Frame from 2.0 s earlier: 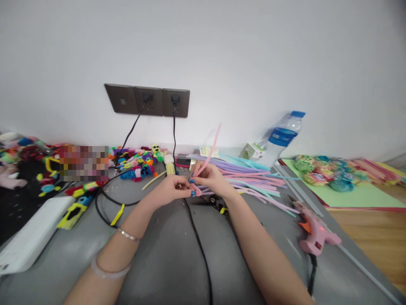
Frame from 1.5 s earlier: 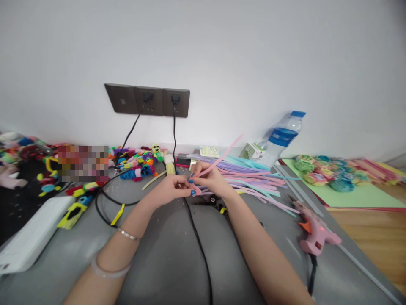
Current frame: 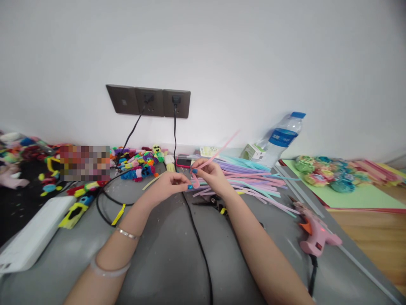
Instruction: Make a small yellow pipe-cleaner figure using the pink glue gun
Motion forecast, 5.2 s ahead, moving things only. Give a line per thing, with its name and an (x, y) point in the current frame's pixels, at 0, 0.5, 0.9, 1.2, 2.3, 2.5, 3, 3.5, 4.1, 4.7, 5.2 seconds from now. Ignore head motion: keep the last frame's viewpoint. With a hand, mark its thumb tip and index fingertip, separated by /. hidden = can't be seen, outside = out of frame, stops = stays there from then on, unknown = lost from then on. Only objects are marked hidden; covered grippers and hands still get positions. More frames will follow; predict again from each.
pink pipe cleaner with curled end: (211, 158) (192, 172) (169, 203) (168, 200) (161, 191) stops
pink hot glue gun: (318, 232) (318, 232) (318, 232) (318, 232) (317, 230) (355, 235) (265, 204) (237, 197) (231, 197) (223, 198) (254, 191)
left hand: (192, 187)/(191, 189) (173, 166)/(171, 167) (155, 152)/(162, 158) (160, 161)/(159, 161) (146, 159)/(149, 153) (147, 157)/(150, 152) (203, 187)/(205, 187) (208, 190)/(207, 189) (209, 193)/(210, 193) (206, 188)/(199, 193) (193, 178)/(192, 180)
right hand: (192, 170)/(193, 168) (179, 197)/(179, 187) (177, 240)/(164, 227) (174, 225)/(165, 215) (302, 232)/(312, 252) (331, 238)/(339, 256) (264, 214)/(259, 219) (235, 213)/(237, 220) (228, 211)/(229, 219) (222, 218)/(221, 225) (252, 215)/(249, 216)

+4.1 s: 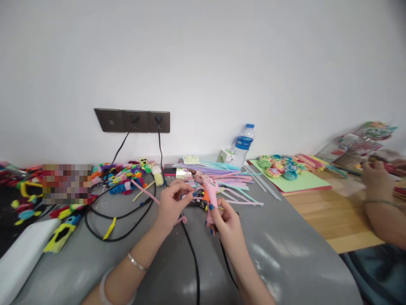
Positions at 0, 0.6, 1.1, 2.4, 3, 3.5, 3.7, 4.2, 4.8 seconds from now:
pink pipe cleaner with curled end: (153, 197) (153, 197) (153, 197) (164, 208) (168, 204) (167, 190) (169, 164) (199, 143) (197, 142)
pink hot glue gun: (209, 192) (203, 193) (224, 185) (276, 207) stops
left hand: (193, 192)/(194, 193) (190, 188)/(185, 194) (179, 183)/(178, 185) (158, 194)/(156, 195) (161, 199)/(163, 202) (163, 186)/(165, 188) (156, 172)/(159, 166) (172, 176)/(171, 182) (179, 182)/(177, 184)
right hand: (208, 204)/(211, 212) (203, 208)/(204, 217) (224, 203)/(225, 206) (279, 213)/(285, 223) (191, 199)/(190, 203) (173, 201)/(176, 202) (175, 183)/(181, 190) (188, 165)/(182, 170) (187, 165)/(181, 169)

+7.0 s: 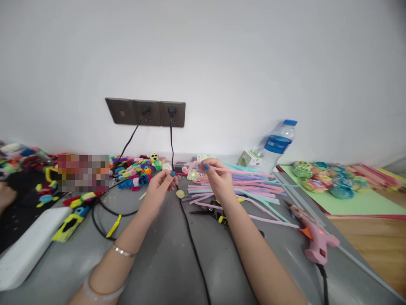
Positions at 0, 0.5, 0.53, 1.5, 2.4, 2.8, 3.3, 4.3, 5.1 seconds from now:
left hand: (177, 172)/(174, 181) (171, 170)/(169, 185) (172, 171)/(171, 184) (172, 170)/(170, 183) (177, 175)/(175, 188) (181, 178)/(182, 174) (180, 176)/(177, 175) (188, 185)/(184, 186) (182, 179)/(182, 179)
right hand: (205, 165)/(202, 164) (205, 165)/(202, 164) (205, 165)/(202, 164) (205, 165)/(202, 165) (205, 165)/(203, 165) (204, 165)/(201, 165) (198, 169)/(196, 170) (198, 169)/(196, 171) (202, 166)/(201, 167)

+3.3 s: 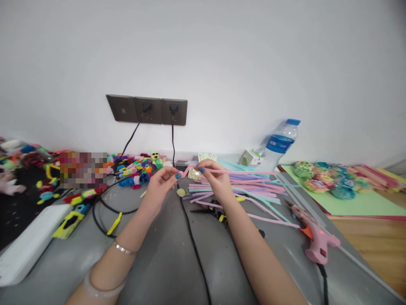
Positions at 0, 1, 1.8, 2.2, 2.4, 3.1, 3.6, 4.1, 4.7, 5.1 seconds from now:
pink pipe cleaner with curled end: (225, 172) (222, 168) (224, 162) (226, 163) (225, 162) (221, 167) (221, 167) (229, 164) (217, 171) (216, 175)
left hand: (182, 174)/(178, 174) (189, 184)/(185, 185) (183, 178)/(183, 177) (176, 173)/(175, 173) (178, 172)/(176, 181) (183, 175)/(178, 175) (185, 180)/(182, 180) (184, 181)/(185, 175) (180, 174)/(177, 174) (179, 174)/(176, 173)
right hand: (200, 167)/(197, 169) (200, 168)/(198, 169) (203, 165)/(202, 165) (208, 162)/(205, 162) (206, 163)/(203, 162) (200, 168)/(198, 168) (201, 167)/(199, 168) (208, 161)/(206, 161) (199, 169)/(197, 170) (203, 184)/(199, 175)

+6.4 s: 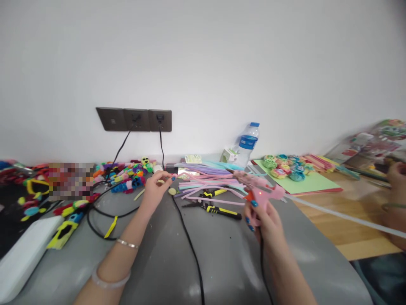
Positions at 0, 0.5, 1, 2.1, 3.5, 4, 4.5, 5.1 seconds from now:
pink pipe cleaner with curled end: (204, 175) (203, 173) (203, 174) (203, 174) (196, 169) (192, 162) (193, 162) (211, 169)
pink hot glue gun: (260, 194) (208, 191) (208, 193) (210, 192) (311, 218) (287, 209) (282, 214) (282, 214)
left hand: (174, 178)/(172, 179) (173, 178)/(173, 179) (174, 179)/(175, 180) (174, 179)/(175, 180) (163, 170)/(159, 169) (155, 167)/(153, 166) (159, 167)/(157, 167) (171, 174)/(169, 174)
right hand: (251, 199)/(249, 206) (205, 201)/(197, 204) (202, 201)/(198, 210) (205, 201)/(201, 210) (309, 214)/(294, 221) (281, 201)/(280, 212) (285, 223)/(292, 229) (187, 169)/(187, 163)

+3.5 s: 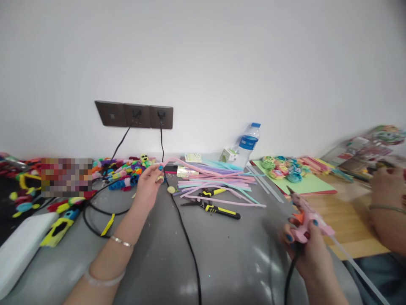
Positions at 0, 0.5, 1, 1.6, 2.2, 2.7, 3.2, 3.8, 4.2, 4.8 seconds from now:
pink pipe cleaner with curled end: (197, 168) (193, 161) (194, 161) (212, 168) (205, 161) (202, 161) (197, 164) stops
pink hot glue gun: (309, 219) (286, 210) (280, 214) stops
left hand: (163, 168)/(159, 167) (155, 164)/(153, 164) (159, 165)/(157, 165) (172, 172)/(169, 172) (179, 181)/(170, 188) (181, 188)/(172, 191) (184, 192)/(176, 195) (184, 196)/(177, 198) (181, 198)/(178, 200) (184, 195)/(178, 197)
right hand: (307, 215)/(292, 222) (280, 201)/(278, 213) (284, 224)/(290, 230) (188, 168)/(188, 161) (186, 168)/(187, 170) (186, 172)/(186, 173) (183, 175)/(184, 178) (183, 179)/(183, 182) stops

